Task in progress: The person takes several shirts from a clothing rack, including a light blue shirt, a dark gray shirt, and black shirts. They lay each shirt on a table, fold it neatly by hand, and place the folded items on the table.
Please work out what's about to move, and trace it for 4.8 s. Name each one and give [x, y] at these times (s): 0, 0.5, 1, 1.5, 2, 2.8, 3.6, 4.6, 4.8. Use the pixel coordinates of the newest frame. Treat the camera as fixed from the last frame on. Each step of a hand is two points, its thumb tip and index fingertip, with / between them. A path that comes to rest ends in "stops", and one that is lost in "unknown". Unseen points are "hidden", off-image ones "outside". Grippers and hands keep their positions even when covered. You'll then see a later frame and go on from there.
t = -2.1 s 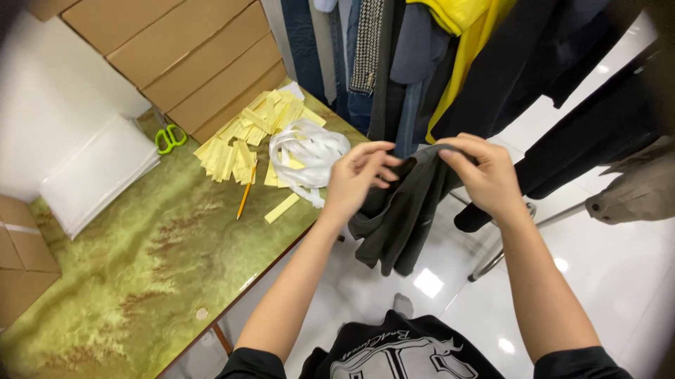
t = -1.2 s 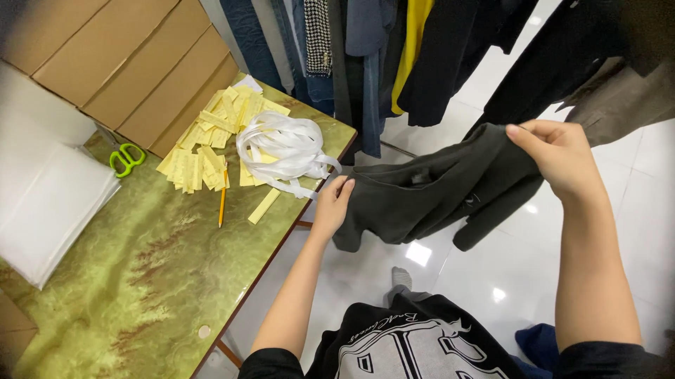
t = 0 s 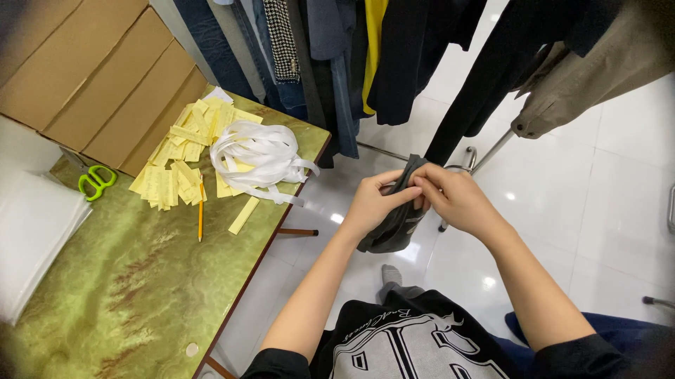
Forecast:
dark gray printed T-shirt: [398, 216] [401, 205] [395, 191] [402, 186] [397, 187] [387, 179] [386, 166] [321, 207] [334, 186]
left hand: [421, 191]/[416, 175] [410, 162]/[414, 150] [375, 180]/[376, 159] [352, 168]/[367, 165] [384, 187]/[371, 176] [345, 197]/[342, 190] [326, 245]/[320, 228] [311, 298]/[306, 293] [327, 263]/[322, 259]
right hand: [417, 181]/[408, 185] [413, 148]/[407, 135] [405, 158]/[406, 158] [409, 132]/[414, 130] [398, 140]/[405, 139] [388, 132]/[398, 131] [386, 110]/[413, 106] [305, 144]/[307, 142] [320, 131]/[314, 123]

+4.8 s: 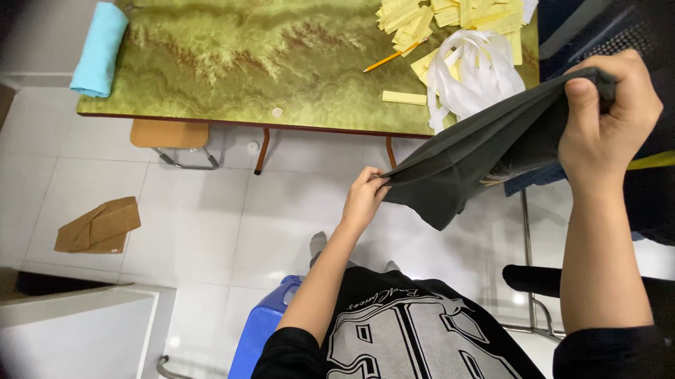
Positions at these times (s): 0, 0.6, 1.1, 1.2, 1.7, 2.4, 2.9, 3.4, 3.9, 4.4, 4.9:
dark gray printed T-shirt: [485, 149] [537, 184] [503, 182] [500, 175] [474, 151] [344, 144] [248, 78] [246, 18] [273, 36] stops
left hand: [389, 186]/[390, 180] [429, 198]/[423, 195] [351, 185]/[352, 184] [349, 187]/[352, 185] [321, 146]/[322, 150] [207, 172]/[210, 166] [122, 91]/[124, 86] [124, 43]/[130, 40] [172, 33]/[176, 37] [188, 33]/[187, 34] [210, 56]/[194, 41]
right hand: [578, 77]/[579, 73] outside [608, 124]/[608, 121] [607, 118]/[608, 115] [622, 92]/[622, 90] [397, 58]/[402, 54] outside outside outside outside [262, 8]/outside

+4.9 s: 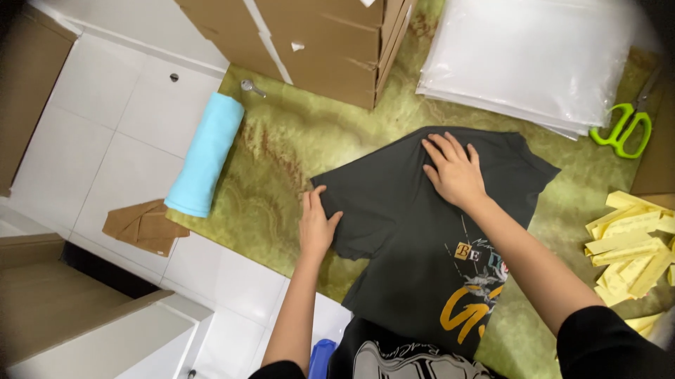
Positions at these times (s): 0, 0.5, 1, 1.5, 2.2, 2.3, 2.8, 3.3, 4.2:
dark gray printed T-shirt: [432, 232] [430, 238] [452, 242] [452, 242] [450, 244] [446, 241] [444, 235] [449, 230] [454, 235]
left hand: [341, 216]/[324, 189] [334, 218]/[324, 173] [452, 301]/[487, 277] [383, 274]/[377, 242] [370, 261]/[372, 248] [370, 261]/[373, 249] [365, 259]/[369, 259] [407, 169]/[412, 161] [431, 139]/[436, 137]
right hand: [426, 167]/[424, 143] [397, 194]/[412, 164] [504, 241]/[446, 238] [429, 257]/[444, 239] [480, 220]/[491, 207] [468, 179]/[471, 172] [435, 133]/[439, 131] [533, 166]/[557, 156] [546, 178]/[549, 180]

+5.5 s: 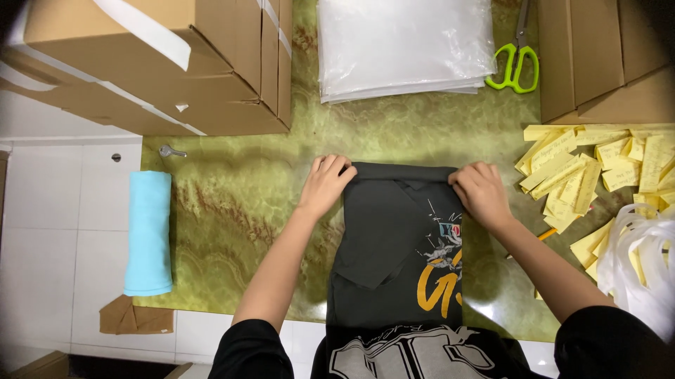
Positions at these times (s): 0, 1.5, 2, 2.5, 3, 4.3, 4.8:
dark gray printed T-shirt: [398, 237] [397, 252] [396, 266] [394, 274] [396, 256] [390, 273] [393, 289]
left hand: [347, 176]/[349, 174] [354, 204]/[352, 192] [345, 233]/[350, 222] [351, 249]/[353, 230] [352, 220]/[354, 202] [342, 258]/[344, 245] [346, 272]/[346, 261]
right hand: [454, 186]/[451, 181] [445, 203]/[447, 186] [450, 240]/[452, 232] [437, 250]/[436, 223] [441, 208]/[440, 190] [421, 237]/[424, 225] [425, 259]/[424, 245]

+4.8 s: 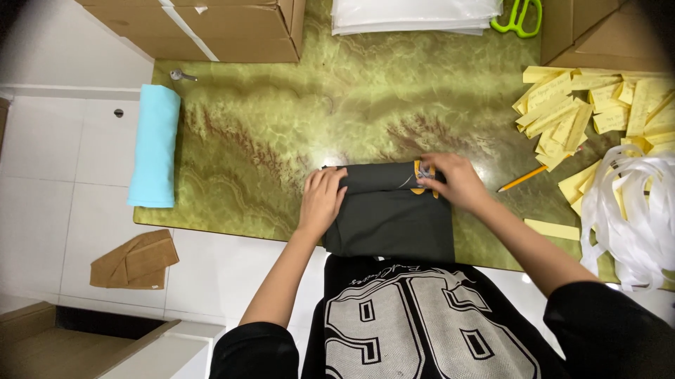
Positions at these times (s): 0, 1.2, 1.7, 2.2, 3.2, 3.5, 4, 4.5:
dark gray printed T-shirt: [388, 205] [398, 171] [401, 177] [398, 184] [391, 197] [405, 178] [404, 187] [398, 160]
left hand: [345, 186]/[346, 174] [359, 133]/[358, 109] [352, 147]/[362, 122] [346, 159]/[353, 130] [357, 176]/[361, 148] [354, 149]/[361, 121] [357, 165]/[362, 159] [364, 148]/[360, 130]
right hand: [420, 180]/[421, 166] [443, 137]/[451, 119] [451, 158]/[456, 141] [427, 156]/[432, 134] [427, 176]/[429, 154] [442, 141]/[443, 123] [434, 164]/[442, 130] [429, 143]/[423, 119]

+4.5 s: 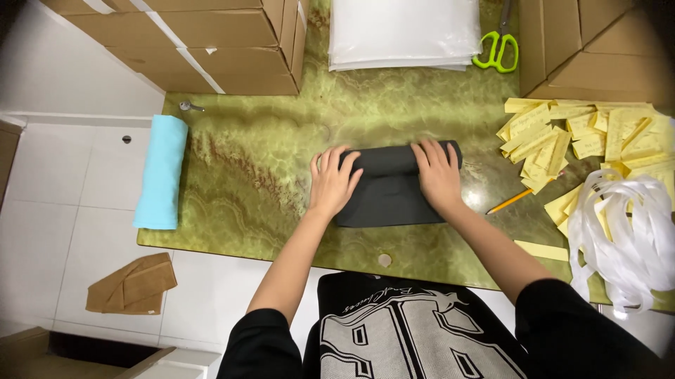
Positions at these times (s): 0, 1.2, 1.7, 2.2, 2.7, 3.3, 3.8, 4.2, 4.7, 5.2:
dark gray printed T-shirt: [392, 181] [402, 196] [377, 191] [265, 177] [216, 170] [198, 161] [195, 174] [195, 174] hidden hidden
left hand: [361, 170]/[357, 153] [382, 198]/[376, 186] [352, 232]/[340, 197] [272, 223]/[247, 196] [231, 212]/[203, 195] [212, 204]/[185, 189] [276, 215]/[262, 200] [306, 216]/[295, 199] [464, 237]/[468, 214] outside
right hand: [422, 166]/[415, 143] [427, 211]/[423, 185] [400, 207]/[389, 183] [334, 211]/[329, 185] [315, 213]/[311, 181] [311, 212]/[307, 177] [325, 214]/[323, 186] [359, 229]/[358, 211] [557, 259]/[548, 248] outside

